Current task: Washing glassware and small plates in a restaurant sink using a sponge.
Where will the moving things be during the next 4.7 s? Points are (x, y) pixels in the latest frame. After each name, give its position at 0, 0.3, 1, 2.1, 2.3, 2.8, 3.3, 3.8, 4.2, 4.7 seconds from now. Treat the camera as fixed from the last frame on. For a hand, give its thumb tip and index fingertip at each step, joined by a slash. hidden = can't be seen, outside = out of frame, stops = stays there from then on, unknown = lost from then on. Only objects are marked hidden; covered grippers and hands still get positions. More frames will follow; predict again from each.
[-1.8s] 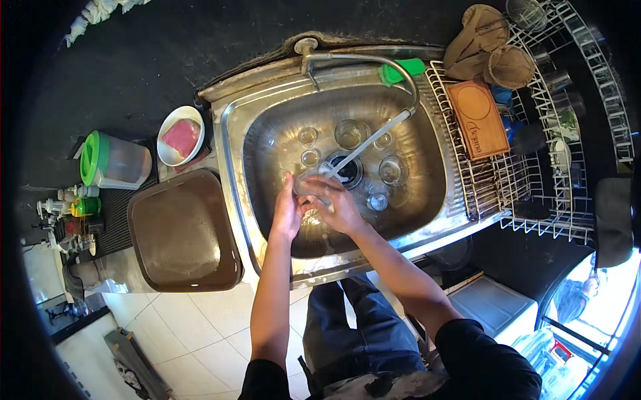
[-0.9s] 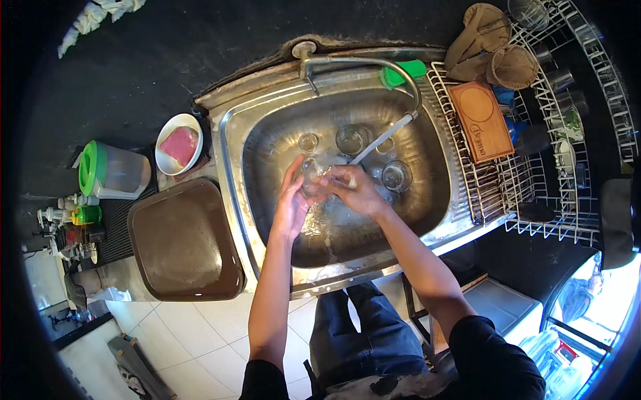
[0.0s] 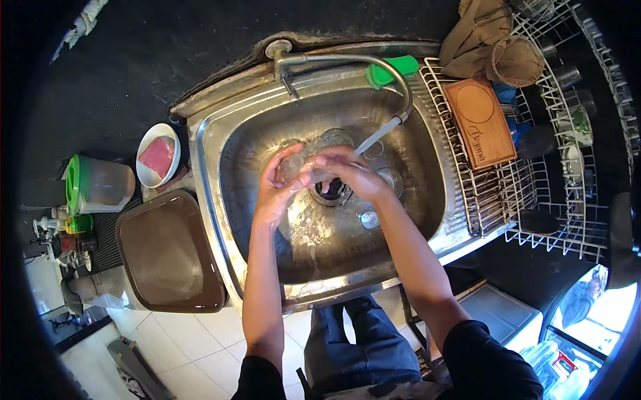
small clear drinking glass: (298, 165) (297, 157) (317, 162) (332, 154) (337, 154) (332, 156) (329, 172) (328, 156) (327, 157) (320, 152)
left hand: (311, 177)/(301, 148) (309, 171)/(294, 142) (315, 164)/(309, 156) (338, 173)/(321, 142) (344, 177)/(329, 147) (341, 171)/(320, 146) (347, 175)/(334, 151) (302, 159)/(307, 146) (316, 165)/(313, 146) (308, 155)/(313, 150)
right hand: (320, 161)/(312, 162) (317, 161)/(309, 163) (342, 142)/(336, 159) (344, 135)/(344, 152) (353, 130)/(352, 151) (358, 132)/(365, 148) (368, 141)/(372, 144) (348, 141)/(356, 150) (335, 155)/(345, 158) (318, 163)/(320, 159)

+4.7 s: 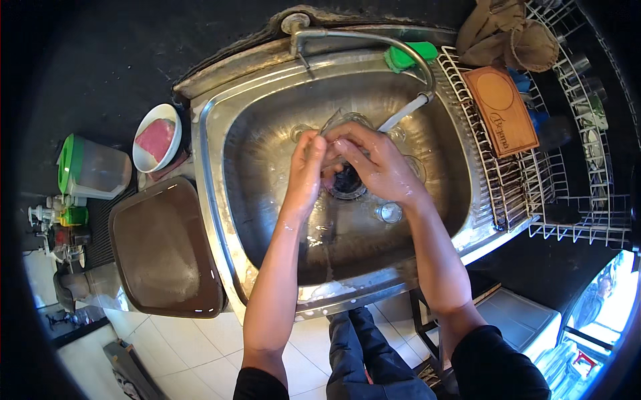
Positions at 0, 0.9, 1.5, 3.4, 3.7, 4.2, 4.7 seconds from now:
small clear drinking glass: (339, 135) (228, 212) (158, 253) (170, 245) stops
large clear drinking glass: (353, 123) (353, 123) (348, 129) (332, 139) (349, 141) (307, 158) (301, 170)
pink sponge: (155, 139) (155, 139) (155, 139) (149, 132) (149, 119) (150, 137) (156, 135)
left hand: (325, 136)/(329, 136) (258, 207)/(216, 193) (183, 234)/(159, 242) (152, 133)/(136, 137) (130, 116)/(139, 131) (129, 142)/(144, 146) (143, 142)/(115, 152)
right hand: (338, 142)/(340, 141) (342, 139)/(343, 139) (349, 150)/(352, 120) (340, 142)/(336, 110) (344, 136)/(372, 121) (294, 186)/(314, 127) (298, 194)/(302, 139)

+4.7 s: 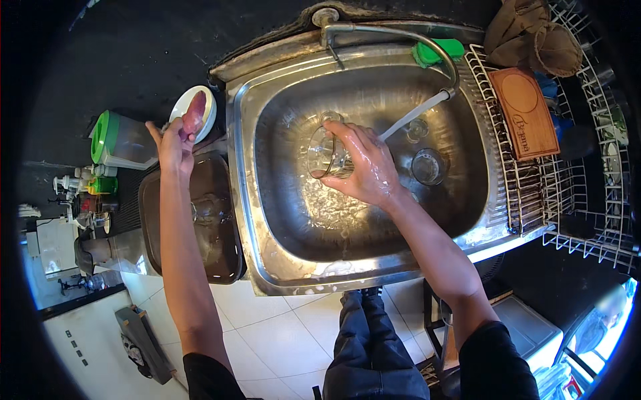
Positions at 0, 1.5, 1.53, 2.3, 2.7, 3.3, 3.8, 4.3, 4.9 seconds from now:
large clear drinking glass: (330, 153) (335, 156) (335, 154) (295, 172) (340, 144) (351, 153) (341, 151) (329, 130) (317, 163)
pink sponge: (193, 114) (338, 165) (337, 164) (287, 171) (337, 144) (327, 135) (334, 155) (326, 136) (328, 165)
left hand: (180, 120)/(151, 128) (376, 195)/(350, 178) (372, 187)/(350, 177) (282, 144)/(290, 152) (351, 139)/(345, 134) (350, 148)/(337, 143) (297, 134)/(336, 113) (300, 121)/(324, 121) (305, 135)/(310, 149)
right hand: (325, 176)/(332, 125) (332, 173)/(341, 127) (333, 172)/(341, 128) (310, 203)/(300, 149) (357, 124)/(348, 132) (375, 129)/(341, 138) (318, 186)/(357, 141) (330, 161)/(342, 137) (344, 174)/(335, 161)

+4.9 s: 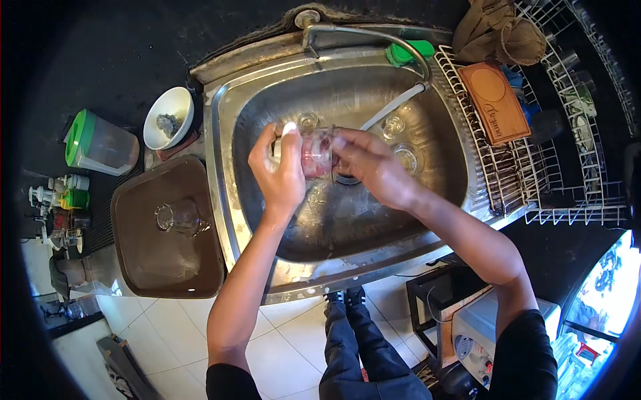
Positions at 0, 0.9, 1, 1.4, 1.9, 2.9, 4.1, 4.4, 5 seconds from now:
large clear drinking glass: (306, 152) (317, 119) (323, 136) (326, 138) (327, 141) (343, 144) (343, 146) (333, 144) (387, 211)
pink sponge: (314, 156) (330, 122) (337, 135) (334, 132) (335, 134) (355, 134) (371, 134) (356, 160) (340, 144)
left hand: (294, 124)/(297, 139) (303, 104)/(310, 119) (307, 113)/(313, 128) (303, 124)/(305, 135) (317, 142)/(302, 126) (344, 153)/(321, 136) (367, 167)/(334, 155) (341, 148)/(323, 156) (399, 238)/(381, 182)
right hand: (333, 162)/(324, 150) (347, 133)/(340, 127) (345, 142)/(339, 136) (347, 141)/(334, 130) (345, 144)/(333, 131) (351, 142)/(340, 136) (371, 120)/(361, 117) (362, 136)/(351, 119) (358, 129)/(360, 131)

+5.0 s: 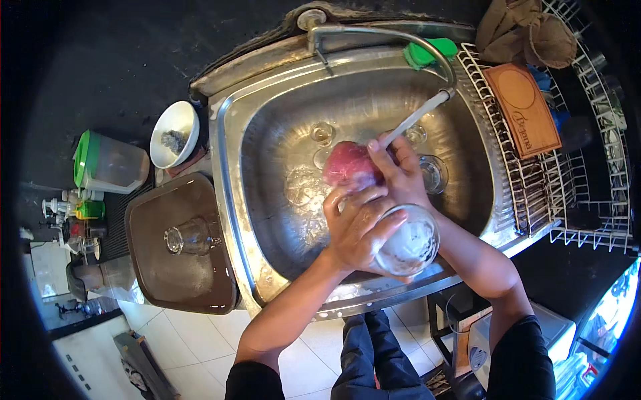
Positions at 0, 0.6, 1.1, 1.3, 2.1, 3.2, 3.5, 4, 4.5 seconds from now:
large clear drinking glass: (403, 240) (352, 175) (367, 157) (354, 162) (363, 156) (396, 133) (384, 143) (381, 148) (377, 141)
pink sponge: (351, 166) (337, 175) (190, 154) (152, 144) (176, 120) stops
left hand: (414, 268)/(396, 210) (366, 174)/(321, 136) (164, 127)/(176, 130) (127, 122)/(133, 125) (287, 140)/(268, 118) (363, 126)/(375, 126) (328, 131)/(373, 132) (345, 146)/(369, 146) (355, 137)/(359, 138)
right hand: (373, 145)/(375, 146) (375, 186)/(345, 150) (356, 164)/(372, 131) (356, 165)/(362, 132) (374, 145)/(364, 131) (384, 127)/(381, 138) (362, 151)/(364, 143) (373, 141)/(387, 156) (383, 124)/(382, 140)

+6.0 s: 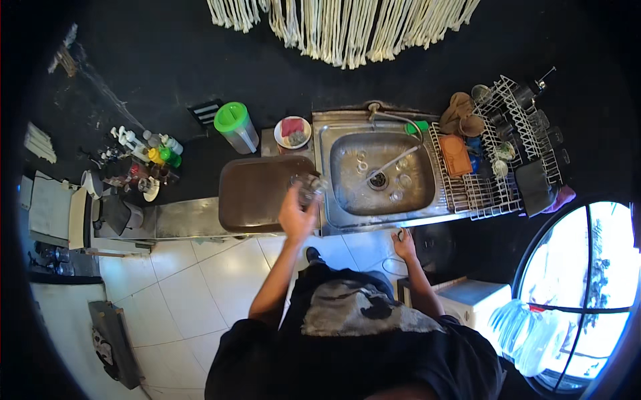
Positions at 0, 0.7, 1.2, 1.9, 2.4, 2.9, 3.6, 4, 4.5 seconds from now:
large clear drinking glass: (309, 189) (284, 209) stops
clear glass tumbler: (405, 181) (405, 181) (405, 181) (405, 181) (405, 181) (389, 175) (363, 185) (367, 185) (357, 177)
left hand: (317, 198)/(298, 185) (294, 214)/(281, 202) (285, 174)/(268, 163) (357, 210)/(352, 206) (346, 214)/(342, 210) (349, 208)/(346, 206) (352, 208)/(350, 206) (357, 206)/(348, 201) (360, 191)/(348, 177)
right hand: (391, 233)/(400, 225) (379, 215)/(391, 208) (385, 207)/(395, 195) (391, 199)/(399, 192) (399, 196)/(400, 195) (391, 185)/(393, 181) (374, 185)/(369, 188) (373, 188)/(374, 189) (361, 176)/(366, 176)

